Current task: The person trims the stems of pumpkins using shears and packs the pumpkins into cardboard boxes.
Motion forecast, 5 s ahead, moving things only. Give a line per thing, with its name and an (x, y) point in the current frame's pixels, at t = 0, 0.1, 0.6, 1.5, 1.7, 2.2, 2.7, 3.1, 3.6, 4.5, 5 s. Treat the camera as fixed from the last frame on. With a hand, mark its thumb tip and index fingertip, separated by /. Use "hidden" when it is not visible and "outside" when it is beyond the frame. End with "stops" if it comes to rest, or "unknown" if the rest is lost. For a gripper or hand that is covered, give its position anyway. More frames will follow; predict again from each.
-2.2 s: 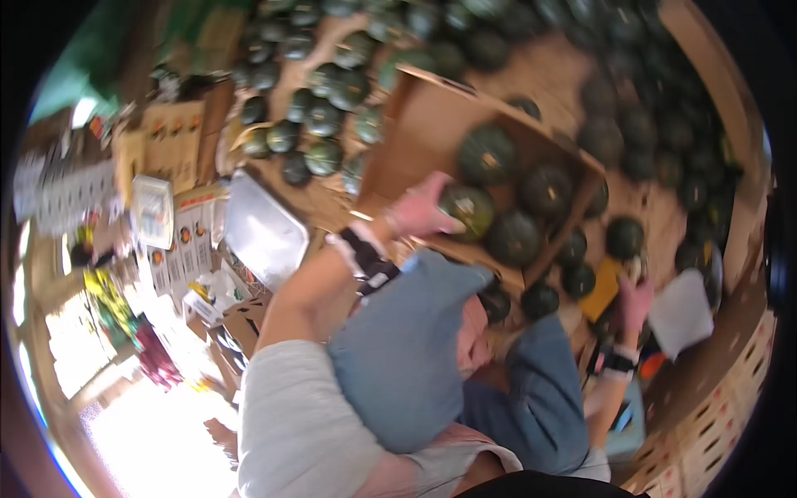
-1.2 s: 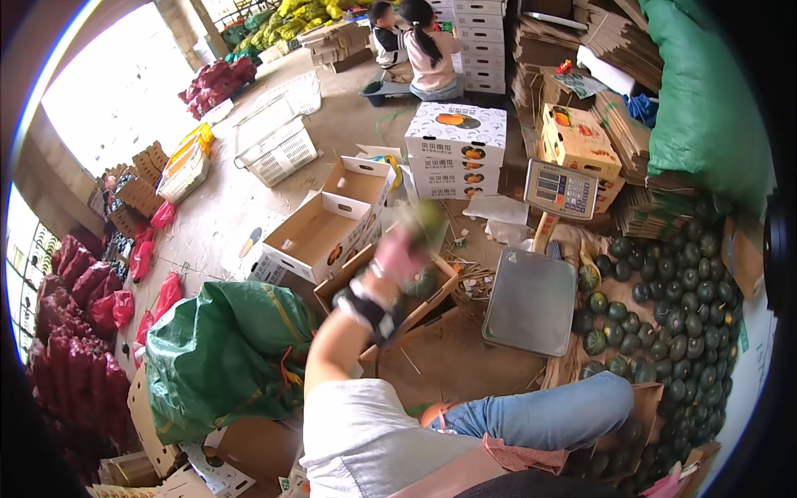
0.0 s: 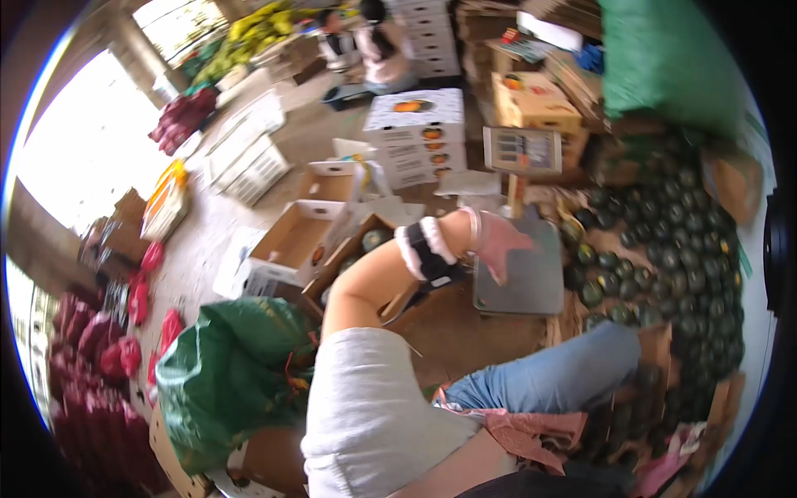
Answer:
pruning shears with pink handles: (685, 442) (687, 444) (673, 492) outside outside outside outside outside outside (665, 448) (654, 443)
green pumpkin with pale speckles: hidden hidden hidden (686, 326) (683, 327) (682, 330) (680, 332) (696, 344) (695, 366) (681, 411) (667, 411)
left hand: (495, 279)/(521, 242) (503, 284)/(533, 252) (574, 298)/(596, 289) (678, 341)/(692, 319) (685, 337)/(689, 313) (677, 344)/(689, 321) (674, 343)/(686, 324) (697, 337)/(702, 338) (707, 336)/(706, 366) (689, 393)/(685, 408) (670, 419)/(681, 398)
right hand: (682, 436)/(687, 424) (678, 446)/(680, 433) outside/(666, 479) outside outside outside unknown

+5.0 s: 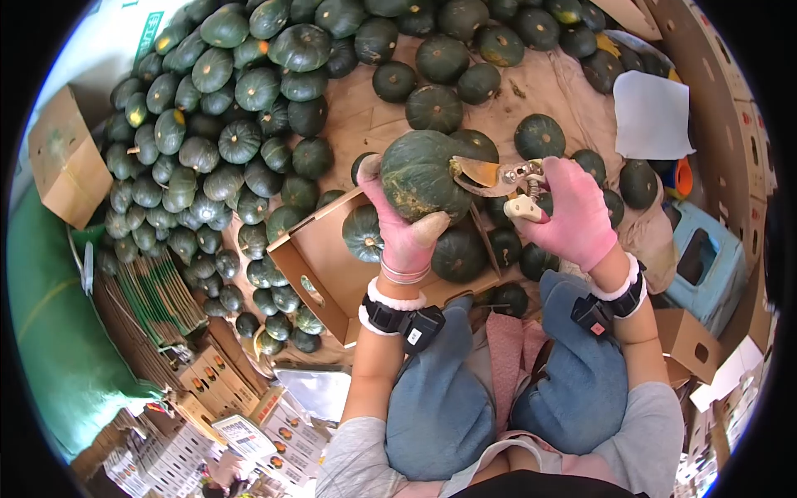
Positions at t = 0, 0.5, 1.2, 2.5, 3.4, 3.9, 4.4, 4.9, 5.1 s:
pruning shears with pink handles: (511, 182) (553, 171) (568, 159) (584, 164) (561, 134) (555, 186) (566, 201) (573, 196) (581, 197)
green pumpkin with pale speckles: (426, 177) (474, 174) (509, 206) (405, 279) stops
dark green pumpkin: (257, 87) (257, 87) (257, 87) (257, 87) (259, 84) (274, 178) (323, 261) stops
green pumpkin with orange patch: (299, 47) (299, 47) (299, 47) (299, 47) (299, 47) (299, 47) (299, 47) (348, 76) (352, 90)
left hand: (445, 218)/(383, 154) (507, 205)/(445, 147) (463, 172)/(508, 173) (268, 205)/(262, 205) (284, 87)/(246, 71) (243, 200)/(269, 144) (343, 265)/(336, 244) (362, 83)/(320, 74) (333, 95)/(337, 86)
right hand: (524, 208)/(548, 182) (545, 193)/(551, 189) (556, 195)/(531, 179) (582, 182)/(567, 178) (558, 158)/(550, 143) (554, 219)/(557, 177) (565, 235)/(571, 191) (574, 227)/(576, 184) (578, 226)/(586, 186)

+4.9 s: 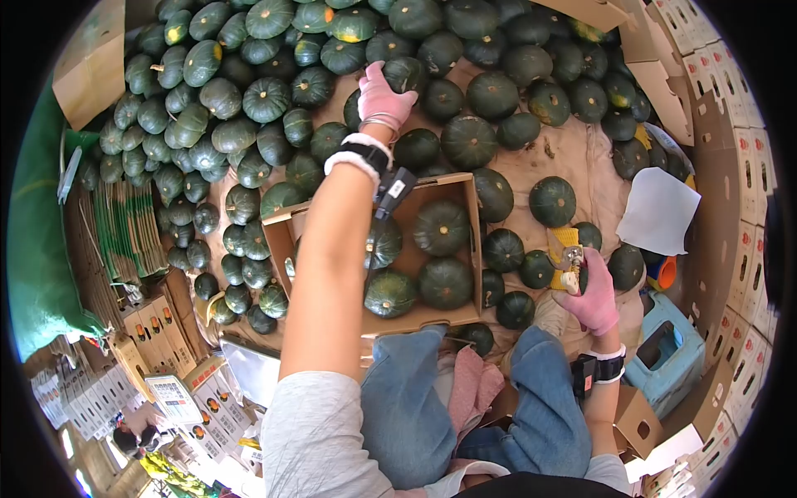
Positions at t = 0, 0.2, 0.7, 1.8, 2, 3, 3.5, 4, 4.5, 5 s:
pruning shears with pink handles: (572, 264) (578, 267) (562, 264) (551, 238) (482, 233) hidden outside outside (686, 468) (693, 457)
open brown cardboard box: (377, 256) (377, 256) (377, 256) (377, 256) (377, 256) (225, 467) outside hidden hidden hidden
green pumpkin with pale speckles: (390, 293) (390, 293) (390, 293) (390, 293) (390, 293) (252, 481) outside hidden hidden hidden
dark green pumpkin: (318, 253) (319, 254) (319, 254) (319, 254) (319, 254) (203, 455) outside hidden hidden hidden
green pumpkin with orange patch: (402, 78) (407, 94) (374, 255) (340, 293) (340, 293) (248, 480) outside hidden hidden hidden
left hand: (413, 90)/(375, 65) (390, 92)/(393, 84) (319, 253)/(373, 225) (300, 315)/(288, 305) (344, 333)/(347, 322) (274, 488)/(266, 476) outside/(319, 490) (267, 455)/(269, 443) (264, 441)/(266, 428) (284, 449)/(283, 437)
right hand: (563, 291)/(578, 254) (567, 291)/(585, 258) (552, 291)/(567, 257) (531, 258)/(540, 252) (479, 261)/(474, 241) outside outside outside (674, 468)/(681, 465) (680, 463)/(694, 458)

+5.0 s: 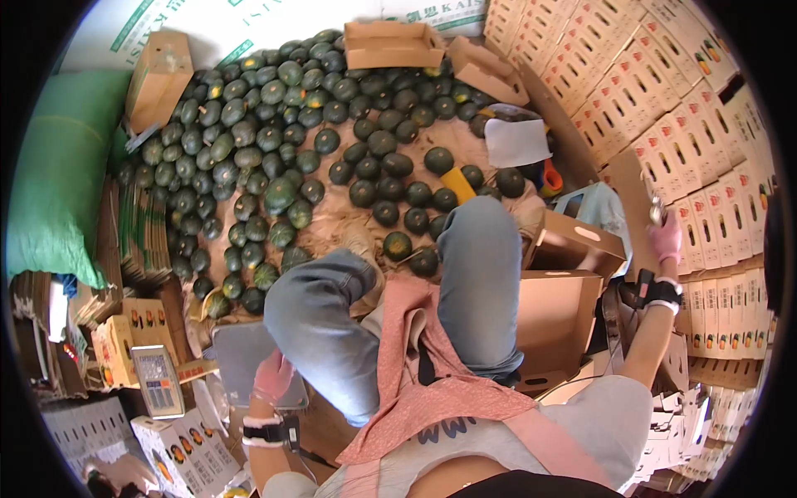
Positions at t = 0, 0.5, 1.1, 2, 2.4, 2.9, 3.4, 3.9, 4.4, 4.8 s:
pruning shears with pink handles: (656, 212) (529, 98) (486, 164) (511, 153) (474, 150) (482, 159) (485, 148) (477, 135) (453, 132) (453, 131)
open brown cardboard box: (633, 212) (477, 88) (469, 133) (452, 199) (422, 205) (425, 213) (420, 204) stops
dark green pumpkin: (418, 194) (418, 194) (418, 194) (379, 133) (406, 185) (396, 180) stops
dark green pumpkin: hidden (390, 139) (390, 139) (390, 139) (390, 139) (390, 139) (382, 140) (424, 186) (406, 151) (407, 151)
left hand: (287, 354)/(286, 347) (284, 330)/(278, 317) (387, 180)/(393, 156) (366, 133)/(379, 134) (408, 182)/(413, 173) (389, 136)/(393, 125) (394, 128)/(400, 108) (420, 147)/(436, 132) (404, 102)/(423, 112) (425, 114)/(421, 113)
right hand: (652, 226)/(661, 214) (544, 107)/(545, 88) (495, 163)/(493, 148) (504, 167)/(506, 165) (473, 162)/(477, 160) (479, 170)/(481, 167) (482, 156)/(485, 156) (472, 145)/(475, 146) (458, 139)/(470, 129) (458, 137)/(470, 130)

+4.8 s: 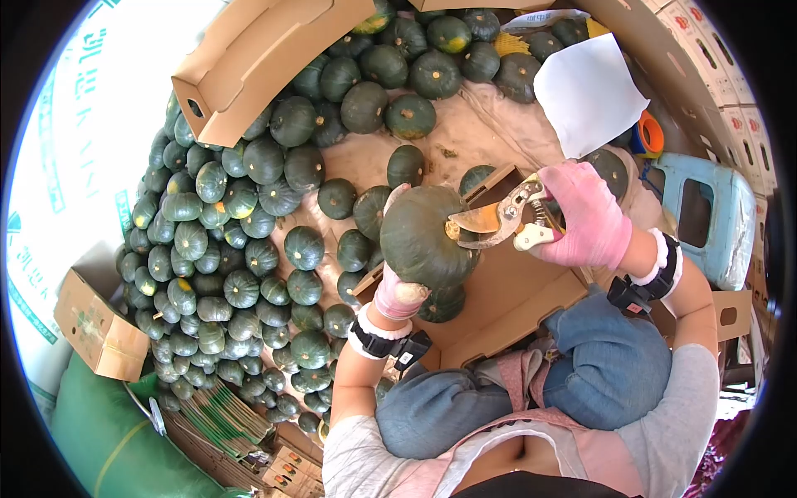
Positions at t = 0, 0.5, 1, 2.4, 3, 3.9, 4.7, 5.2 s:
pruning shears with pink handles: (513, 215) (466, 153) (510, 141) (563, 149) (545, 150) (520, 120) (569, 122) (610, 91)
open brown cardboard box: (486, 274) (486, 274) (486, 274) (486, 274) (486, 274) (486, 274) (486, 274) (467, 239)
dark green pumpkin: (441, 300) (441, 300) (441, 300) (441, 300) (441, 300) (441, 300) (441, 300) (424, 276)
dark green pumpkin: (430, 237) (399, 195) (498, 263) (503, 267) (503, 267) (503, 267) (503, 267) (454, 213)
dark green pumpkin: (410, 116) (410, 116) (410, 116) (413, 113) (410, 144) (447, 81) (513, 312) (479, 269)
left hand: (447, 268)/(420, 183) (351, 224)/(409, 164) (496, 285)/(523, 253) (389, 111)/(413, 95) (405, 146)/(413, 120) (463, 93)/(434, 57) (521, 331)/(508, 279) (491, 275)/(471, 247)
right hand: (532, 235)/(549, 193) (502, 157)/(512, 139) (525, 175)/(533, 147) (562, 184)/(566, 154) (555, 181)/(562, 148) (533, 144)/(543, 122) (567, 147)/(565, 125) (606, 115)/(597, 110)

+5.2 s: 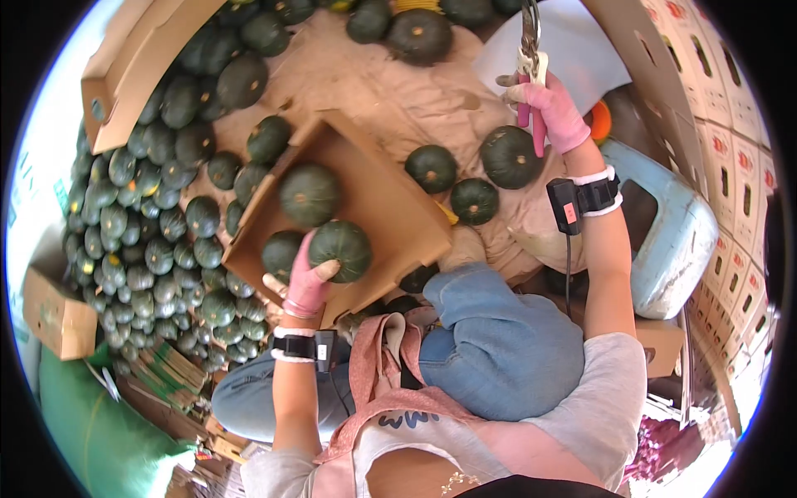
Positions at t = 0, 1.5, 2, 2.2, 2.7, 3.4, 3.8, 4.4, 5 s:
pruning shears with pink handles: (532, 60) (564, 107) (585, 94) (567, 90) (536, 41) (564, 12) (541, 15) outside (438, 82)
dark green pumpkin: (285, 255) hidden (298, 243) (298, 243) (298, 243) (298, 243) hidden hidden hidden
dark green pumpkin with scar: (468, 9) (468, 6) (365, 41) (375, 46) (400, 59) (437, 82) (351, 77) hidden hidden
green pumpkin with yellowish marks: outside outside outside outside outside (556, 35) (542, 35) (470, 50) (326, 114)
translucent white sheet: (560, 50) (574, 84) (572, 93) (595, 89) (541, 102) stops
left hand: (339, 263)/(334, 226) (482, 29)/outside (389, 71)/(409, 22) (474, 102)/(457, 59) (518, 105)/(520, 98) (427, 30)/(464, 66) (292, 38)/(381, 48) (246, 101)/(196, 69) (231, 142)/(314, 62)
right hand: (515, 89)/(510, 81) (563, 126)/(566, 108) (577, 118)/(566, 104) (570, 115)/(547, 88) (542, 98)/(531, 50) (559, 19)/(586, 21) (546, 38)/(568, 17) (481, 27)/outside (445, 119)/(451, 46)

